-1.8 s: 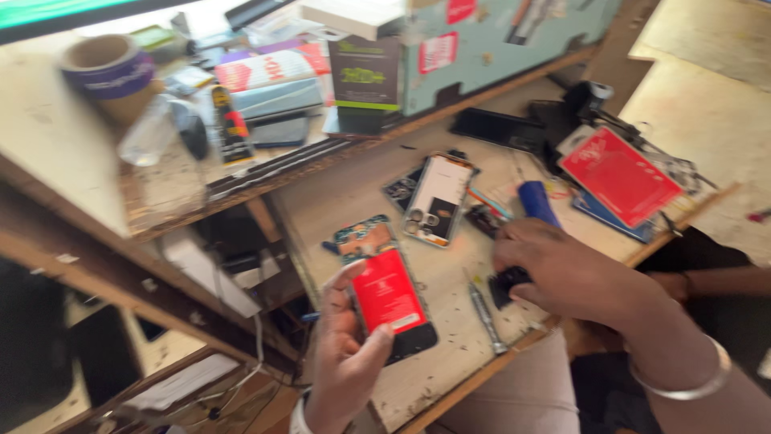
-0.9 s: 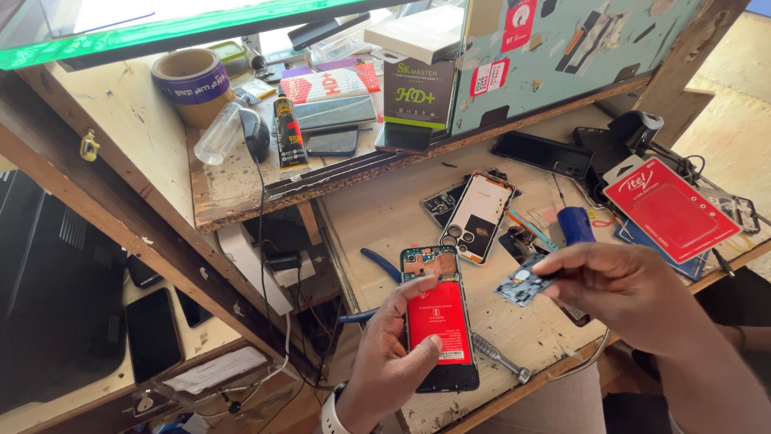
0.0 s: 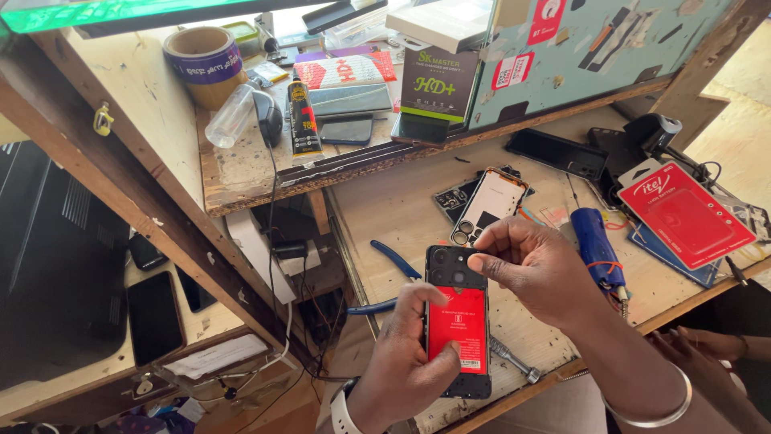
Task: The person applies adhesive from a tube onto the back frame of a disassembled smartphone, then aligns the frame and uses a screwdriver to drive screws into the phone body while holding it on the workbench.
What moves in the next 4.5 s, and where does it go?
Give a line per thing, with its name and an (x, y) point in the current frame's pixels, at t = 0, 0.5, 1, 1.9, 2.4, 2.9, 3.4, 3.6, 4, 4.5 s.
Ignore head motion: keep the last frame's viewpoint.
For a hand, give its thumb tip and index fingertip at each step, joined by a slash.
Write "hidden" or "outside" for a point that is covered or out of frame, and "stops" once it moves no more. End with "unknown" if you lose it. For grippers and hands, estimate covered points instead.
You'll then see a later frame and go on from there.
smartphone with red battery: (458, 322) (457, 326) (463, 334) (452, 358) (449, 359) (453, 360) (460, 359) (459, 360) (454, 358) (430, 342)
small black camera cover plate: (457, 266) (455, 272) (467, 281) (452, 302) (453, 305) (456, 303) (458, 298) (459, 304) (454, 300) (420, 283)
left hand: (457, 346)/(445, 302) (451, 351)/(428, 267) (453, 354)/(438, 271) (428, 298)/(443, 300) (429, 301)/(440, 305) (432, 301)/(438, 308) (438, 301)/(444, 306) (440, 301)/(445, 308) (433, 298)/(443, 305) (411, 308)/(400, 266)
right hand: (475, 262)/(478, 252) (470, 268)/(479, 263) (455, 267)/(451, 265) (481, 300)/(465, 302) (495, 297)/(482, 311) (480, 317)/(467, 310) (456, 311)/(447, 293) (463, 295)/(451, 293) (471, 288)/(456, 290) (513, 244)/(515, 221)

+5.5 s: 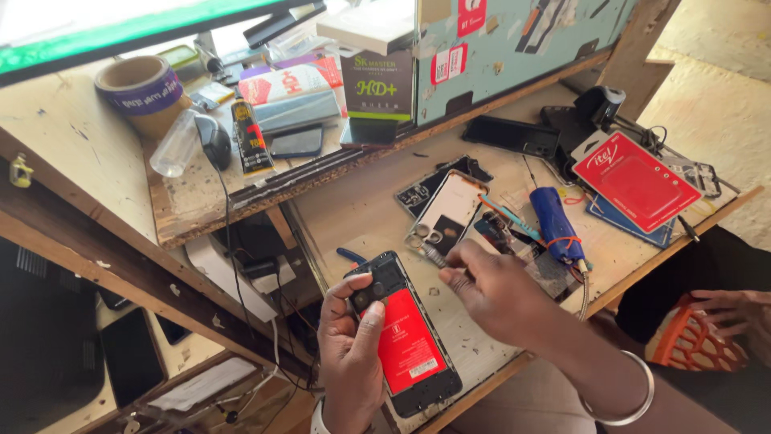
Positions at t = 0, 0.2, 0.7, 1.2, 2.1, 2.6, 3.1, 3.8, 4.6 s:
smartphone with red battery: (402, 332) (397, 331) (411, 323) (410, 299) (424, 301) stops
small black camera cover plate: (377, 277) (370, 279) (390, 272) (398, 250) (413, 254) stops
silver precision screwdriver: (438, 259) (419, 277) (496, 215) (490, 219) (469, 258) stops
white and orange phone back cover: (447, 216) (433, 238) (439, 231) stops
left hand: (375, 307)/(366, 279) (371, 309)/(360, 281) (398, 303)/(384, 268) (406, 283)/(396, 246) (418, 278)/(405, 242) (418, 278)/(404, 242) (418, 279)/(403, 242) (416, 278)/(408, 248) (421, 276)/(418, 272)
right hand: (444, 275)/(454, 266) (428, 295)/(433, 293) (504, 196)/(502, 198) (486, 211)/(495, 193) (468, 255)/(479, 226) (466, 254)/(480, 224) (464, 256)/(476, 227) (466, 258)/(480, 231) (472, 258)/(485, 230)

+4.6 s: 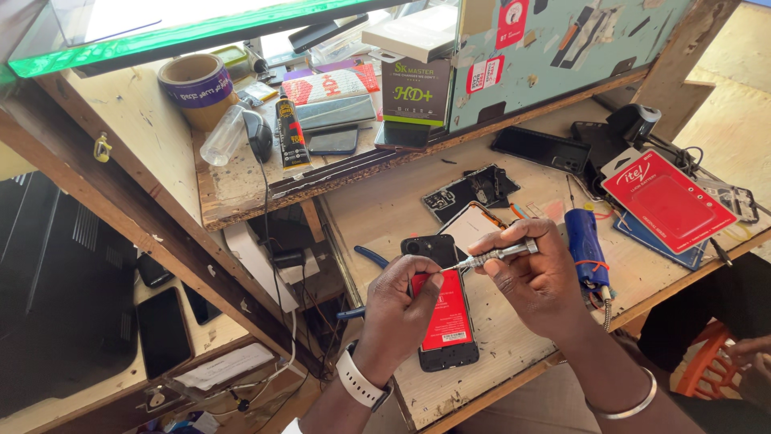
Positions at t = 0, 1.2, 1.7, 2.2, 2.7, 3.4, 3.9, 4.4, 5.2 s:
silver precision screwdriver: (495, 254) (488, 258) (480, 259) (474, 248) (471, 249) (468, 250) (524, 238) (522, 239) (486, 255)
left hand: (439, 278)/(436, 274) (438, 282)/(428, 257) (438, 281)/(427, 255) (445, 283)/(435, 253) (443, 281)/(433, 251) (443, 281)/(433, 254) (440, 277)/(431, 248) stops
right hand: (491, 265)/(506, 238) (482, 270)/(497, 244) (469, 268)/(478, 242) (454, 258)/(464, 221) (456, 262)/(455, 222) (453, 268)/(459, 224) (510, 240)/(531, 210) (509, 243)/(528, 216) (481, 266)/(498, 235)

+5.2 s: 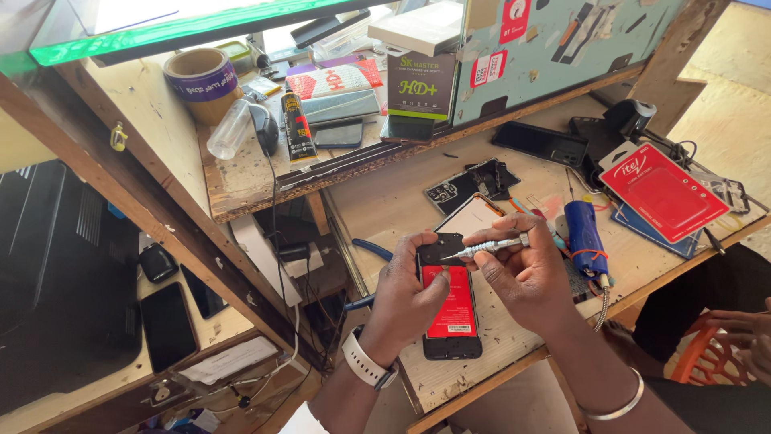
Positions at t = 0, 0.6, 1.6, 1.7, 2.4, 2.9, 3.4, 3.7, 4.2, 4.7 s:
silver precision screwdriver: (488, 247) (486, 247) (464, 240) (463, 241) (464, 239) (464, 242) (523, 222) (522, 222) (503, 238) (493, 243)
left hand: (448, 271)/(435, 239) (447, 272)/(435, 239) (448, 270)/(434, 236) (450, 272)/(436, 236) (448, 274)/(434, 240) (442, 276)/(431, 240) (442, 273)/(432, 240) (440, 273)/(430, 240) (447, 270)/(439, 251) (447, 268)/(446, 268)
right hand: (483, 257)/(500, 227) (480, 259)/(495, 228) (450, 255)/(455, 211) (453, 253)/(452, 216) (450, 252)/(452, 215) (450, 257)/(457, 215) (512, 225)/(531, 201) (514, 224)/(531, 203) (509, 237)/(516, 215) (495, 248)/(501, 221)

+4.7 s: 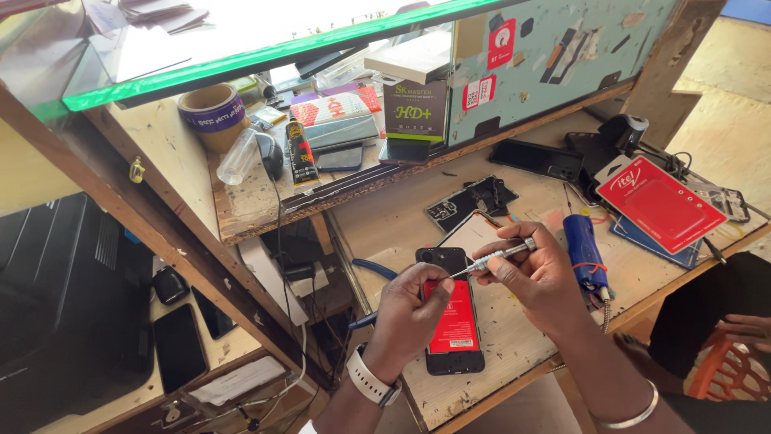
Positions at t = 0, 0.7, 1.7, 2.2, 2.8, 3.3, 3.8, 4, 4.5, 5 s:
silver precision screwdriver: (495, 257) (485, 240) (486, 240) (483, 240) (481, 239) (482, 237) (479, 241) (481, 242) (525, 237) (533, 233)
left hand: (450, 283)/(449, 283) (447, 292)/(445, 284) (446, 293)/(445, 284) (446, 294)/(445, 284) (448, 296)/(433, 254) (447, 294)/(433, 254) (448, 294)/(434, 253) (447, 293)/(433, 252) (445, 291)/(431, 250) (449, 290)/(439, 258)
right hand: (497, 262)/(502, 235) (480, 246)/(490, 216) (479, 247)/(487, 217) (470, 247)/(479, 215) (464, 252)/(471, 214) (465, 253)/(476, 213) (464, 254)/(474, 215) (463, 255)/(476, 214) (513, 238)/(531, 212) (519, 236)/(537, 212)

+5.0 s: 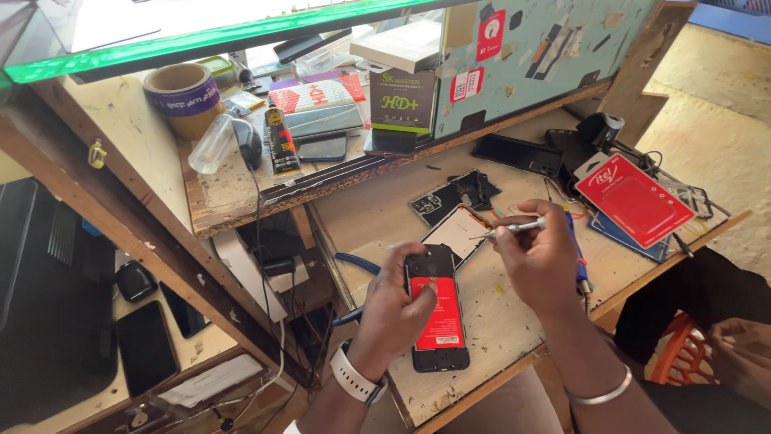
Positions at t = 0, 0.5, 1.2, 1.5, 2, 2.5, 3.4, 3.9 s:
silver precision screwdriver: (514, 228) (485, 248) (481, 252) (481, 241) (468, 241) (465, 241) (456, 237) (458, 238)
left hand: (433, 285)/(423, 253) (443, 280)/(438, 270) (437, 282)/(434, 282) (434, 285)/(419, 261) (434, 285)/(418, 248) stops
right hand: (501, 231)/(519, 207) (489, 249)/(490, 219) (479, 259)/(483, 226) (475, 251)/(490, 211) (458, 249)/(471, 209) (442, 250)/(459, 212) (450, 252)/(447, 206) (439, 256)/(441, 206)

